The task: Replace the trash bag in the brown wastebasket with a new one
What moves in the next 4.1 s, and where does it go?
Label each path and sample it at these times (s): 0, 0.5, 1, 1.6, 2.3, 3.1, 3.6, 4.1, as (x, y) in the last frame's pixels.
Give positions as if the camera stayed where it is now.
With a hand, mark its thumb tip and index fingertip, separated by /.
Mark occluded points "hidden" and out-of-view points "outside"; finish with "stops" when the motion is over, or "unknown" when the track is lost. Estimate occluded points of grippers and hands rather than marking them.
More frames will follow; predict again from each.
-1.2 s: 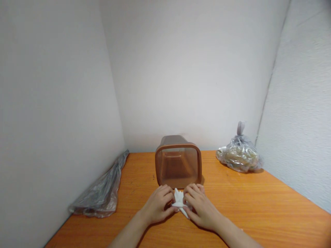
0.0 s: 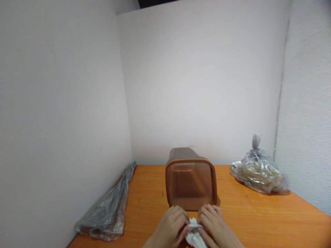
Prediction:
brown wastebasket: (190, 180) (190, 180) (190, 180) (190, 180) (191, 180) (191, 180) (202, 183) (207, 187)
white cloth: (194, 234) (200, 232) (199, 231) (187, 230) (180, 194) (187, 188) (187, 200) hidden
left hand: (191, 230)/(189, 229) (197, 239)/(187, 236) (188, 213)/(182, 220) (188, 214)/(182, 216) unknown
right hand: (200, 229)/(200, 230) (206, 213)/(203, 214) (206, 198)/(208, 202) (187, 220)/(186, 209) (183, 198)/(180, 191) (182, 195)/(183, 186) (189, 206)/(185, 205) unknown

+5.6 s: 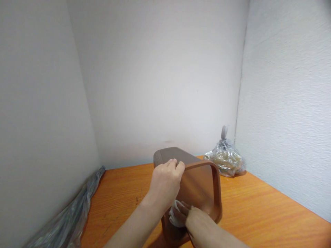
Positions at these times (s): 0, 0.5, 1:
white cloth: (176, 214) (182, 199) (187, 187)

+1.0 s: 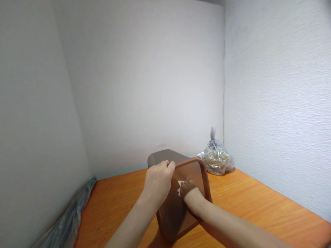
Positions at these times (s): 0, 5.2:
brown wastebasket: (180, 192) (160, 171)
white cloth: (181, 188) (178, 241)
right hand: (177, 195)/(175, 193) (86, 215)/(81, 160)

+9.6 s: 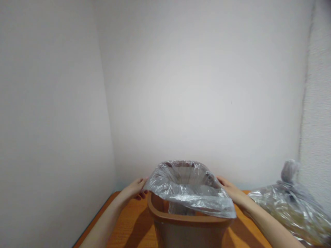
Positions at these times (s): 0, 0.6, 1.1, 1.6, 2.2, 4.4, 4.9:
brown wastebasket: (189, 219) (189, 219) (189, 219) (189, 219) (192, 219) (194, 223) (196, 232)
empty gray translucent trash bag: (187, 187) (193, 190) (188, 206) (188, 205) (190, 204) (187, 222) (187, 230)
left hand: (152, 176)/(148, 186) (162, 192)/(165, 185) (142, 235)/(150, 227) (132, 213)/(137, 209) (160, 181)/(157, 189) (158, 204)/(160, 211) (155, 213)/(160, 213)
right hand: (211, 180)/(210, 186) (239, 217)/(233, 208) unknown

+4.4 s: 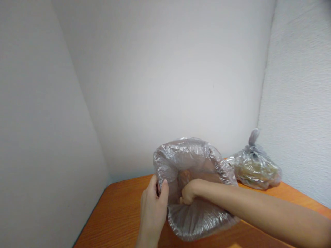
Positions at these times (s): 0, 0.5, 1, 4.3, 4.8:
left hand: (166, 181)/(167, 186) (164, 189)/(168, 188) (166, 185)/(169, 187) (159, 186)/(162, 188) (160, 185)/(163, 187)

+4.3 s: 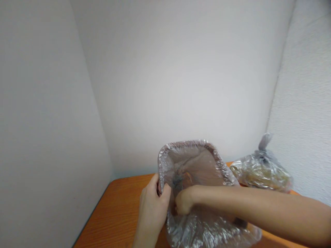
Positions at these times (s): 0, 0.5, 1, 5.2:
brown wastebasket: (201, 196) (201, 196) (201, 195) (189, 193)
empty gray translucent trash bag: (201, 194) (201, 193) (201, 193) (189, 180)
left hand: (166, 185)/(168, 187) (166, 184)/(169, 186) (165, 184)/(168, 186) (138, 169)/(142, 173)

